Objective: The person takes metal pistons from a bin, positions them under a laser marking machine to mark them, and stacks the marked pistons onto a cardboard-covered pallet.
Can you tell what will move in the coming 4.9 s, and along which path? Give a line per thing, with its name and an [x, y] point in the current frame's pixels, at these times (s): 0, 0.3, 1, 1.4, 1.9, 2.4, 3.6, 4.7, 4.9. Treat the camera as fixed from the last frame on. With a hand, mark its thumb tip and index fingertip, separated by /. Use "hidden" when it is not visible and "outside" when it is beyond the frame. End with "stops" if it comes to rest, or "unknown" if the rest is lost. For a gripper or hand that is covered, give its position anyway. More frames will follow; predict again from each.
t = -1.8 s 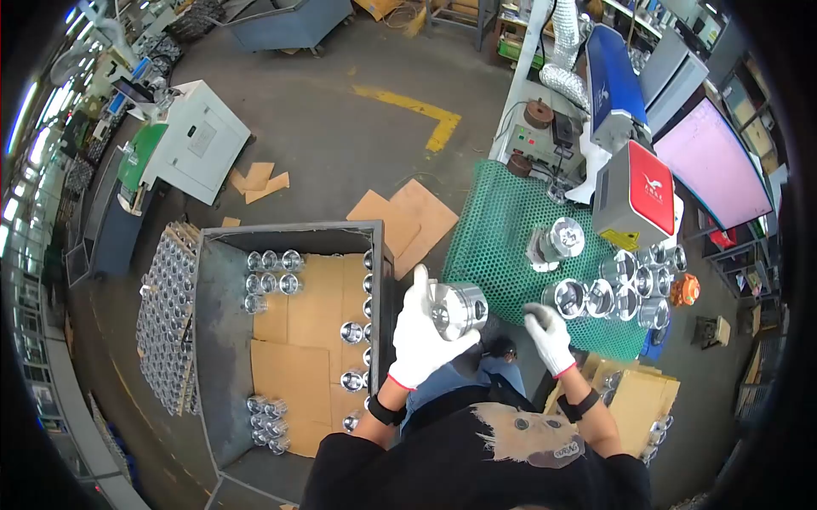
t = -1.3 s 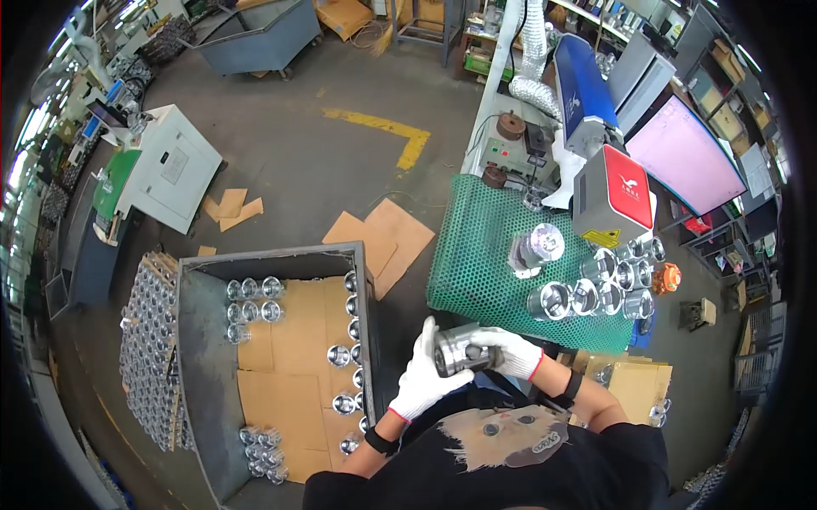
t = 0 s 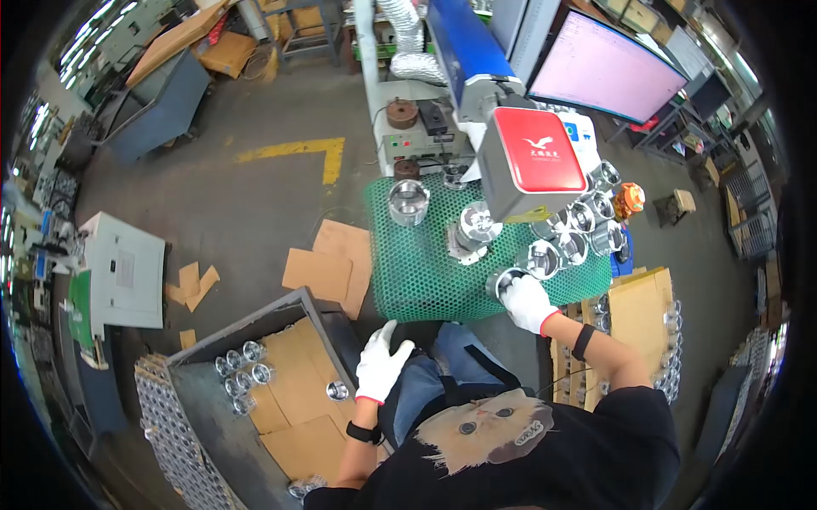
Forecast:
shiny metal piston: [479, 224] [479, 224] [479, 224] [476, 217] [370, 325] [369, 403] [422, 272] [403, 241] [403, 241]
shiny metal piston: [507, 284] [426, 366] [495, 325] [550, 273] [477, 222] [468, 222] [478, 224] stops
shiny metal piston: [540, 260] [540, 260] [540, 260] [540, 260] [540, 260] [540, 260] [540, 260] [508, 301] [416, 363]
left hand: [410, 344]/[391, 323] [376, 361]/[388, 353] [483, 310]/[486, 312] [496, 217]/[483, 202] [371, 316]/[351, 306] [350, 395]/[359, 386] [369, 364]/[378, 354] [375, 364]/[379, 357] [374, 360]/[386, 351]
right hand: [510, 308]/[511, 297] [440, 378]/[438, 365] [504, 308]/[481, 284] [569, 252]/[556, 248] [461, 243]/[473, 204] [452, 226]/[462, 201] [434, 273]/[434, 275] [496, 318]/[503, 311] [432, 379]/[431, 361]

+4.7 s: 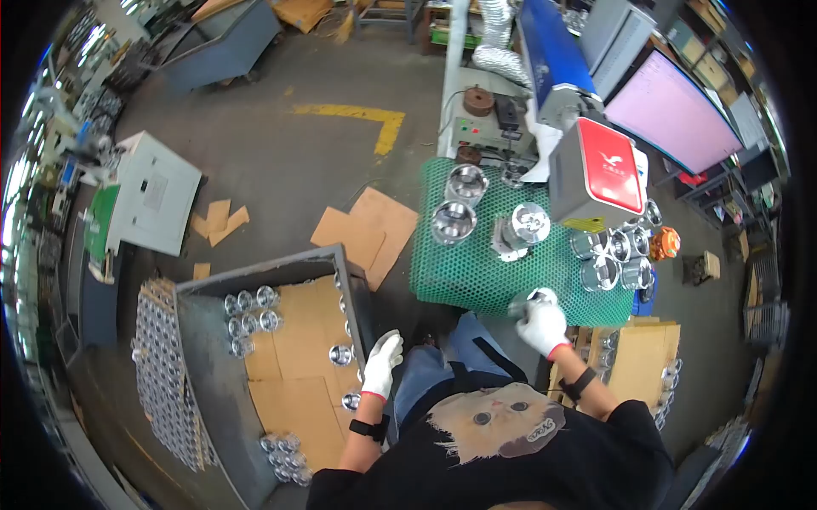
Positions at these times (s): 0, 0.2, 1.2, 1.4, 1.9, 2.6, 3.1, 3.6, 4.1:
shiny metal piston: [527, 224] [527, 224] [524, 210] [523, 206] [380, 349] [426, 334] [461, 328] [469, 259] [469, 260]
shiny metal piston: [536, 306] [438, 343] [560, 329] [555, 288] [524, 219] [526, 226] stops
left hand: [395, 335]/[399, 329] [397, 330]/[410, 325] [545, 229]/[535, 202] [531, 214]/[517, 191] [384, 341]/[367, 327] [419, 327]/[421, 314] [434, 323]/[448, 320] [417, 321]/[426, 321] [457, 291]/[463, 293]
right hand: [522, 318]/[529, 314] [451, 361]/[454, 343] [575, 308]/[561, 309] [567, 267]/[567, 260] [508, 226]/[514, 216] [504, 291]/[511, 270] [474, 330]/[467, 331] [480, 264]/[478, 266] [593, 297]/[600, 284]

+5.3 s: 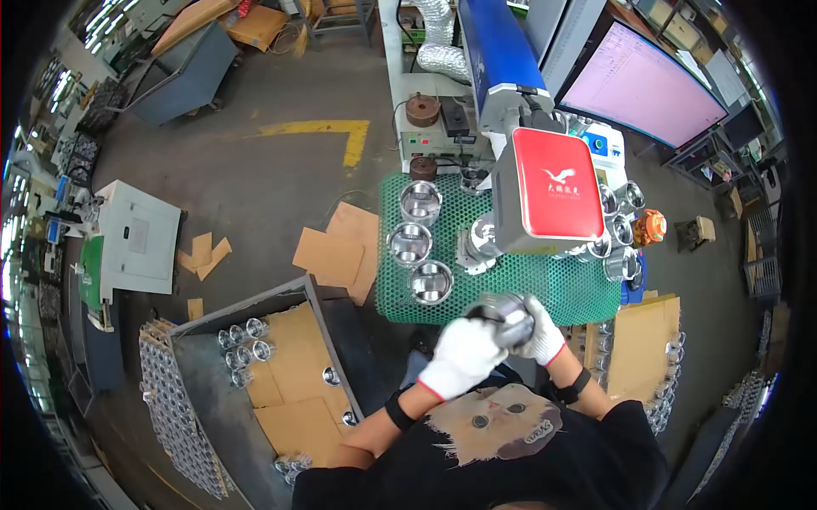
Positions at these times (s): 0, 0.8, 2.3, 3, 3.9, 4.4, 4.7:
shiny metal piston: [485, 236] [419, 256] [461, 352] [476, 293] stops
shiny metal piston: [503, 320] [484, 240] [487, 242] [487, 242] [487, 242] [487, 242] [449, 268]
shiny metal piston: [565, 239] [565, 239] [565, 239] [567, 237] [423, 370] [512, 322] [564, 321]
left hand: [506, 355]/[498, 335] [436, 273]/[403, 235] [421, 352]/[424, 340] [393, 353]/[398, 352] [392, 339]/[417, 337] [511, 357]/[501, 341] [514, 254]/[496, 216]
right hand: [528, 295]/[504, 301] [479, 244]/[485, 232] [472, 355]/[469, 356] [554, 263]/[566, 255] [428, 401]/[420, 382] [544, 298]/[509, 306] [588, 301]/[568, 298]

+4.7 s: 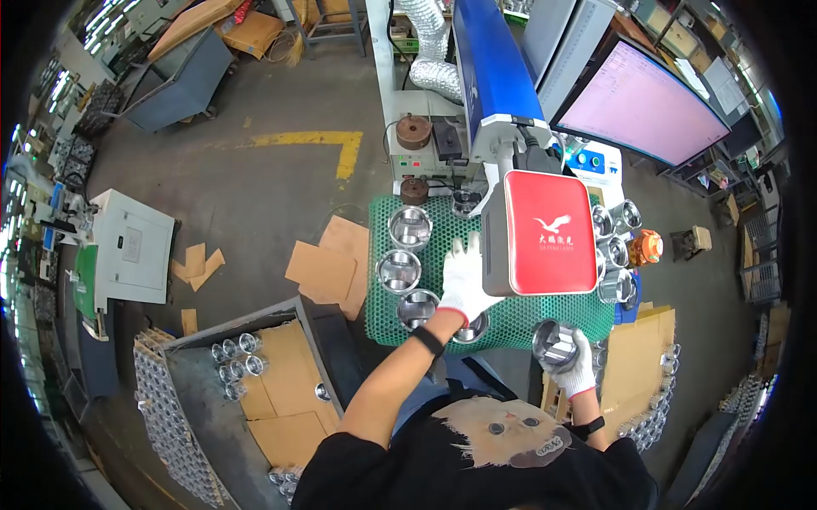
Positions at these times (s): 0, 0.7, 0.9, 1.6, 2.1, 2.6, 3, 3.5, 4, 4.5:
shiny metal piston: [410, 228] [410, 228] [410, 228] [410, 228] [410, 228] [410, 228] [410, 228] [410, 228] [412, 224] [410, 318]
shiny metal piston: [398, 270] [398, 270] [398, 270] [398, 270] [398, 270] [398, 270] [398, 270] [398, 270] [401, 275] [424, 352]
shiny metal piston: [417, 310] [417, 310] [417, 310] [417, 310] [417, 310] [417, 310] [417, 310] [419, 314] [500, 395] [504, 492]
shiny metal piston: [468, 325] [468, 325] [468, 325] [468, 325] [468, 325] [468, 325] [468, 325] [468, 324] [521, 425] outside
shiny metal piston: [438, 299] [345, 356] [335, 406] [400, 385] [464, 401] [429, 377] [435, 353] [423, 355] [476, 427] [475, 496]
shiny metal piston: [555, 346] [476, 259] stops
left hand: [504, 286]/[487, 246] [346, 358]/[321, 335] [331, 402]/[322, 390] [413, 398]/[377, 359] [472, 435]/[460, 384] [411, 352]/[434, 353] [421, 330]/[439, 326] [380, 320]/[378, 322] [412, 250]/[428, 233] [437, 342]/[442, 323]
right hand: [579, 329]/[559, 326] [454, 278]/[473, 245] [457, 278]/[474, 244] [465, 345]/[468, 332] [481, 365]/[458, 371] [406, 411]/[420, 392] [444, 346]/[428, 314] [433, 341]/[423, 320] [488, 417]/[501, 403] [490, 500]/[502, 497]

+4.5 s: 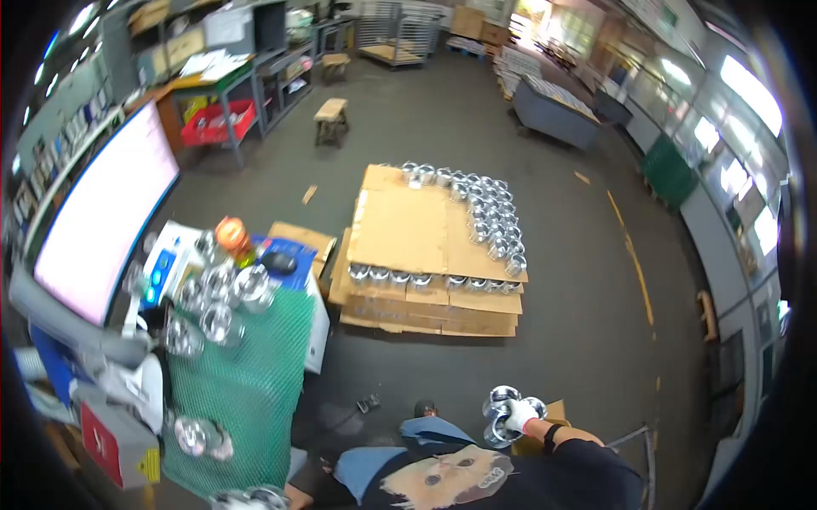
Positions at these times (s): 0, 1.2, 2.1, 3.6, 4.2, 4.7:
shiny metal piston: [232, 501] [394, 311] [429, 233] [457, 197] [458, 198] hidden
shiny metal piston: [268, 499] [419, 330] [434, 253] [458, 217] [460, 209] hidden
shiny metal piston: [503, 400] [480, 251] [480, 243] [480, 243] [480, 243] hidden
shiny metal piston: [531, 411] [493, 264] [502, 257] [495, 245] [495, 245] hidden
shiny metal piston: [502, 431] [471, 266] [484, 261] [480, 248] [480, 248] hidden
left hand: [253, 490]/[229, 486] [414, 315]/[398, 314] [433, 243]/[434, 236] unknown
right hand: [508, 418]/[509, 401] [477, 258]/[481, 254] [489, 257]/[492, 254] [462, 208]/[459, 201] [537, 301]/[540, 301] [511, 262]/[508, 260]

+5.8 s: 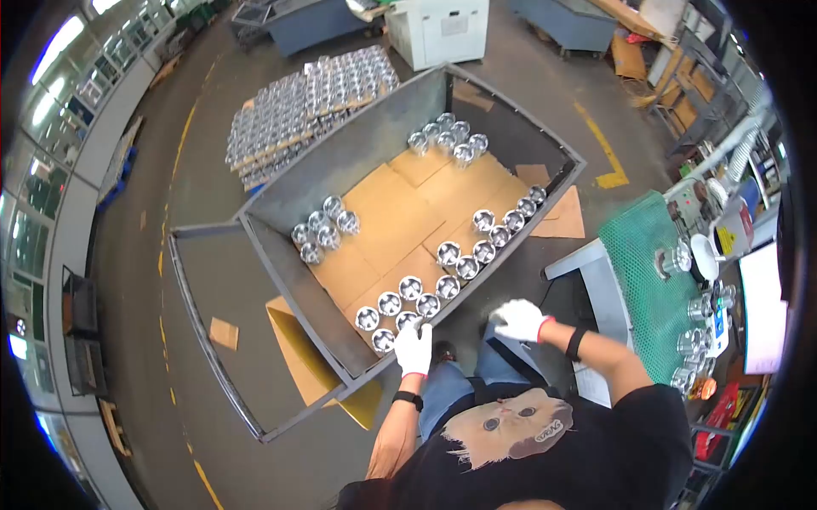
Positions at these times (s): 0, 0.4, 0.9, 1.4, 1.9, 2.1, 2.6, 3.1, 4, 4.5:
bunch of three metal pistons: [489, 237] [489, 237] [489, 237] [486, 237] [497, 237] [476, 202] [500, 170] [639, 278] [694, 345] [685, 343]
pair of metal pistons: [457, 260] [457, 260] [457, 260] [457, 260] [457, 266] [455, 262] [409, 203] [552, 209] [686, 308] [687, 309]
left hand: [425, 325]/[420, 320] [413, 314]/[410, 321] [412, 319]/[408, 323] [460, 253]/[448, 247] [460, 268]/[453, 263] [461, 264]/[452, 257] [421, 206]/[401, 201] [556, 207]/[553, 202] [686, 311]/[688, 313] [663, 259]/[667, 251]
right hand: [498, 331]/[495, 321] [479, 229]/[484, 229] [499, 214]/[496, 223] [487, 229]/[486, 231] [497, 235]/[500, 231] [477, 208]/[485, 200] [512, 188]/[502, 169] [630, 288]/[630, 274] [685, 352]/[692, 341] [666, 351]/[670, 346]

